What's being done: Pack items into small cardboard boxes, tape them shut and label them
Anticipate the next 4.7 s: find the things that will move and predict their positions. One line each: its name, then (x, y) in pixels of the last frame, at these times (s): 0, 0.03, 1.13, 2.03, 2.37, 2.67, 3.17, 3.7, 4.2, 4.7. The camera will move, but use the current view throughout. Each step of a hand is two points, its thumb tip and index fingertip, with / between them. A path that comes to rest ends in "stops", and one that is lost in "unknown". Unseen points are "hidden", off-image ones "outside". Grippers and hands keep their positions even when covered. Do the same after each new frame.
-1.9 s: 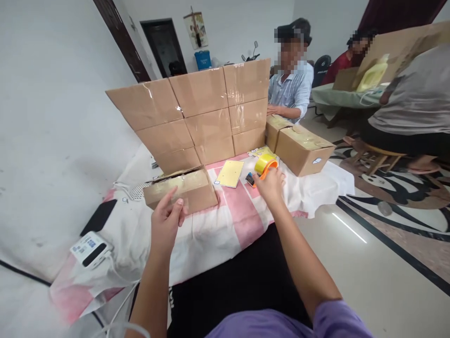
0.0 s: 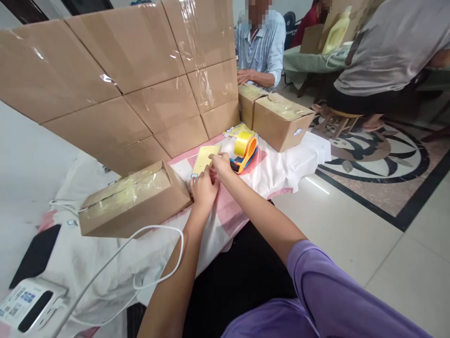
small cardboard box: (135, 201) (135, 201) (135, 201) (135, 201) (135, 201) (135, 201) (144, 199) (137, 207) (132, 225) (367, 157)
yellow label sheet: (206, 159) (206, 159) (217, 160) (202, 162) stops
small white label sticker: hidden hidden hidden (194, 211) (191, 207) (197, 199) (183, 182) (177, 203) hidden hidden
left hand: (217, 178)/(209, 166) (216, 178)/(210, 166) (200, 201)/(195, 188) (196, 210)/(187, 212) (190, 209)/(189, 206) (193, 208)/(192, 204) (128, 201)/(126, 201) (108, 218)/(115, 217) unknown

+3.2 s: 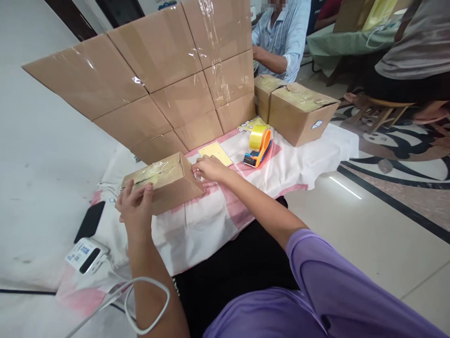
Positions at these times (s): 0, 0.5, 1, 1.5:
small cardboard box: (163, 184) (158, 189) (153, 201) (392, 150)
small white label sticker: (197, 173) (191, 191) hidden hidden
left hand: (151, 185)/(150, 185) (136, 198)/(141, 198) unknown
right hand: (196, 171)/(196, 172) (190, 199)/(181, 171) (173, 236)/(178, 184) (379, 183)/outside

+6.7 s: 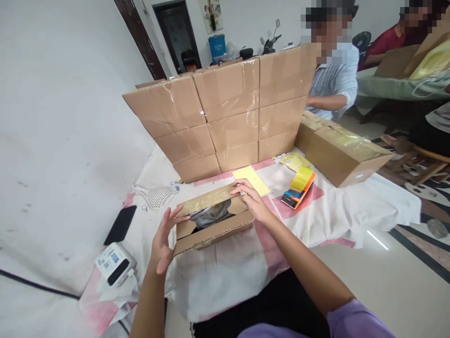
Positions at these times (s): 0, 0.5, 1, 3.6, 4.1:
orange tape dispenser with yellow tape: (299, 188) (299, 188) (297, 187) (291, 194) (295, 190)
strip of clear tape: hidden hidden hidden (258, 211) (243, 215)
left hand: (160, 270)/(175, 207) (183, 217)/(192, 214) (208, 225)/(205, 214) (226, 229)/(225, 224) (227, 238)/(222, 230)
right hand: (240, 197)/(231, 195) (267, 192)/(264, 183) (297, 179)/(298, 175) (296, 185)/(305, 183) (248, 206)/(248, 211)

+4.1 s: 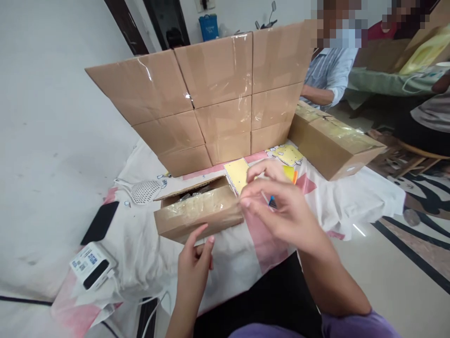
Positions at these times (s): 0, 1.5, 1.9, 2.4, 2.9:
small cardboard box: (199, 209) (197, 211) (195, 225) (192, 215) (190, 216)
strip of clear tape: (226, 214) (209, 192) (226, 205) stops
left hand: (215, 236)/(210, 227) (207, 220)/(210, 208) (193, 240)/(206, 225) (196, 232)/(200, 210) (195, 234)/(197, 212)
right hand: (236, 201)/(236, 208) (233, 215)/(221, 180) (229, 264)/(224, 200) (302, 148)/(297, 148) (290, 144)/(286, 146)

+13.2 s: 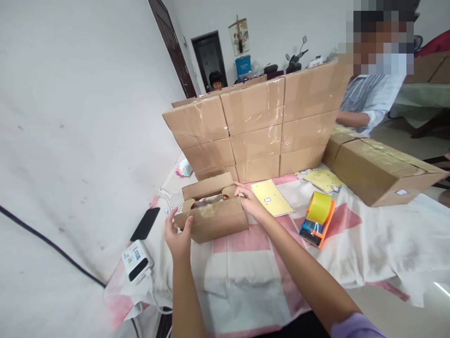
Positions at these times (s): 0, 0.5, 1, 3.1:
orange tape dispenser with yellow tape: (318, 219) (318, 219) (311, 216) (298, 254)
left hand: (192, 219)/(176, 209) (230, 217)/(222, 200) (236, 210)/(223, 194) (233, 250)/(235, 239)
right hand: (234, 196)/(234, 196) (240, 200)/(233, 190) (311, 210)/(310, 214) (291, 242)/(285, 234)

